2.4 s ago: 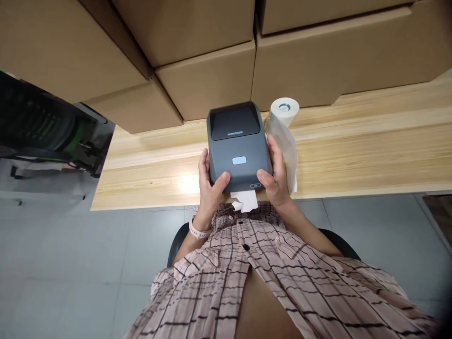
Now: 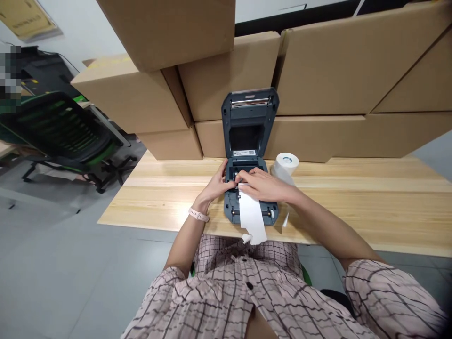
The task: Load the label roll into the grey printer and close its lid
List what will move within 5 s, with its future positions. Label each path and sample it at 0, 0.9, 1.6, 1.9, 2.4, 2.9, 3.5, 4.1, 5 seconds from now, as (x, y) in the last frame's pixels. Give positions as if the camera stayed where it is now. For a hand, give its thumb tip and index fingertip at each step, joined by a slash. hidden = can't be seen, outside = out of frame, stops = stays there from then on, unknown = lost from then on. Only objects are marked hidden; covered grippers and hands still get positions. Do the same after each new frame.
large white label roll: (285, 167) (285, 167) (288, 154) (247, 177) stops
small, nearly used-up paper roll: (247, 186) (309, 183) stops
left hand: (237, 184)/(229, 157) (236, 183)/(231, 158) (233, 185)/(228, 156) (233, 185)/(228, 157) (234, 184)/(229, 158) (235, 182)/(231, 159) (236, 181)/(232, 159) (216, 151)/(217, 141) (241, 208)/(247, 190)
right hand: (240, 186)/(236, 183) (311, 182)/(303, 157) (286, 157)/(270, 142) (243, 189)/(239, 173) (245, 200)/(237, 185) (250, 224)/(243, 205) (247, 230)/(239, 208) (250, 235)/(240, 215) (296, 206)/(294, 178)

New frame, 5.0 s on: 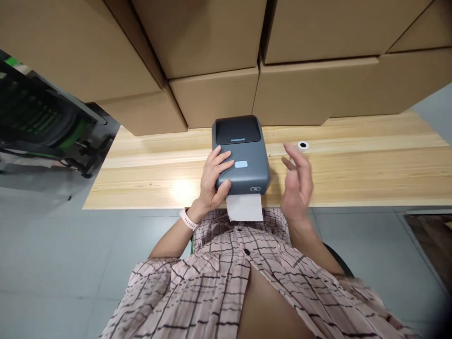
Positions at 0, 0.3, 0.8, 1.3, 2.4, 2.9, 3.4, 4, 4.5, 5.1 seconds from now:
grey label printer with hinged lid: (240, 156) (240, 156) (240, 157) (239, 156) (240, 156) (238, 143) (239, 152) stops
large white label roll: (237, 150) (237, 150) (237, 150) (237, 150) (237, 150) (237, 150) (237, 150) (240, 148) (281, 131) (275, 136)
left hand: (229, 182)/(235, 162) (227, 184)/(234, 169) (212, 201)/(217, 196) (250, 207)/(238, 223) (217, 196)/(212, 169) (219, 150)/(211, 134) (220, 157)/(218, 147) (218, 157)/(221, 155) stops
right hand: (288, 174)/(286, 144) (253, 157)/(258, 130) (254, 162)/(241, 151) (250, 169)/(237, 164) (276, 185)/(267, 158) (259, 116)/(280, 62) (246, 109)/(255, 48) (244, 165)/(218, 122) (272, 138)/(283, 97) (297, 159)/(291, 151)

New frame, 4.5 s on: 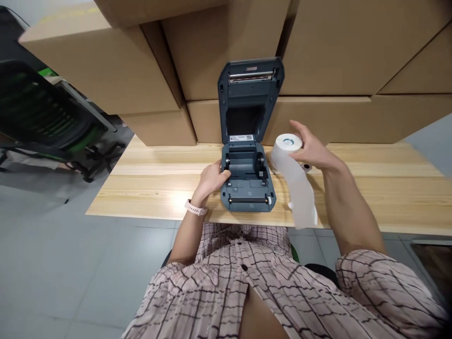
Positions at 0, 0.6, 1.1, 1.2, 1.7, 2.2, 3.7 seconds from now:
small, nearly used-up paper roll: (307, 168) (305, 170) (247, 171) (244, 174) stops
right hand: (278, 157)/(289, 122) (302, 179)/(295, 171) (241, 175)/(234, 166) (237, 177)/(232, 170) (244, 195)/(233, 192) (243, 205)/(232, 197) (241, 216)/(227, 203)

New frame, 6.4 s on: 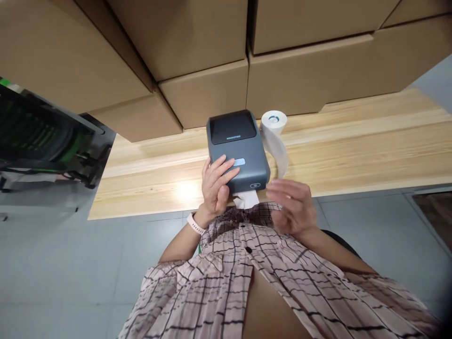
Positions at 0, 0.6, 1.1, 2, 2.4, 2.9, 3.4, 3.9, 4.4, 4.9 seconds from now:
small, nearly used-up paper roll: (235, 155) (235, 155) (235, 155) (235, 155) (235, 155) (235, 155) (232, 157) (239, 156) (320, 137) (301, 149)
left hand: (224, 189)/(239, 171) (217, 197)/(228, 181) (253, 193)/(268, 205) (254, 195)/(263, 213) (186, 166)/(200, 181) (227, 150)/(213, 127) (225, 151)/(211, 129) (219, 156)/(211, 126) stops
right hand: (266, 211)/(256, 191) (268, 176)/(256, 164) (272, 181)/(249, 161) (239, 181)/(234, 165) (276, 175)/(280, 126) (240, 107)/(253, 49) (229, 155)/(211, 148) (233, 157)/(218, 146) (319, 139)/(329, 99) (310, 138)/(311, 102)

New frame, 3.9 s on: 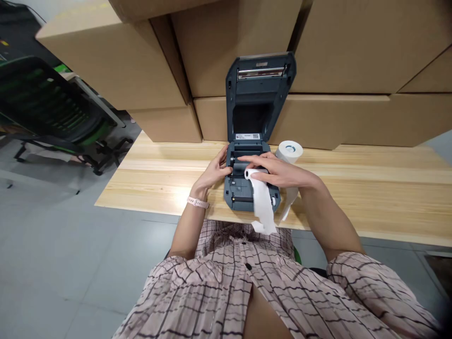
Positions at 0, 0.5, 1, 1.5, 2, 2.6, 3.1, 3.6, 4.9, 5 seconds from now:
large white label roll: (288, 154) (288, 154) (288, 154) (282, 155) (257, 158) (247, 165) stops
small, nearly used-up paper roll: (255, 174) (336, 174) (317, 180) stops
left hand: (235, 170)/(232, 142) (237, 169)/(233, 142) (237, 169)/(233, 142) (236, 170)/(236, 144) (234, 172)/(237, 144) (233, 172)/(237, 145) (235, 171)/(235, 143) (236, 168)/(232, 145) (232, 222)/(239, 204) (223, 199)/(203, 174)
right hand: (250, 174)/(236, 161) (335, 175)/(349, 141) (325, 172)/(330, 140) (283, 165)/(277, 149) (261, 173)/(255, 154) (243, 177)/(237, 159) (245, 213)/(237, 190) (244, 223)/(235, 194) (287, 174)/(263, 164) (275, 190)/(259, 181)

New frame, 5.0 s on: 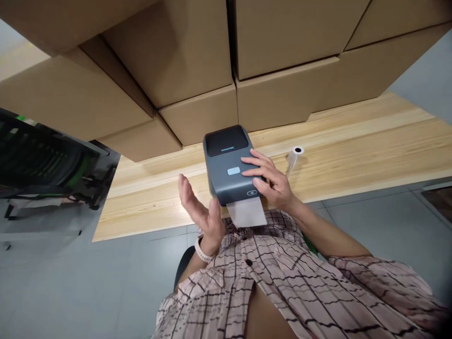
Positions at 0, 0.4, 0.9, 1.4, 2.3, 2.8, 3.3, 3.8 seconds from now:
grey label printer with hinged lid: (232, 165) (232, 165) (233, 166) (233, 171) (232, 173) (232, 170) (224, 154) hidden
left hand: (209, 201)/(180, 183) (218, 182)/(200, 166) (221, 180)/(206, 163) (242, 215)/(232, 214) (221, 217)/(213, 203) (212, 206)/(206, 185) (202, 152)/(196, 141) unknown
right hand: (254, 177)/(239, 173) (253, 180)/(258, 149) (254, 183)/(257, 148) (251, 180)/(242, 160) (253, 188)/(247, 165) (266, 189)/(261, 167) (235, 114)/(239, 61) (218, 134)/(209, 115)

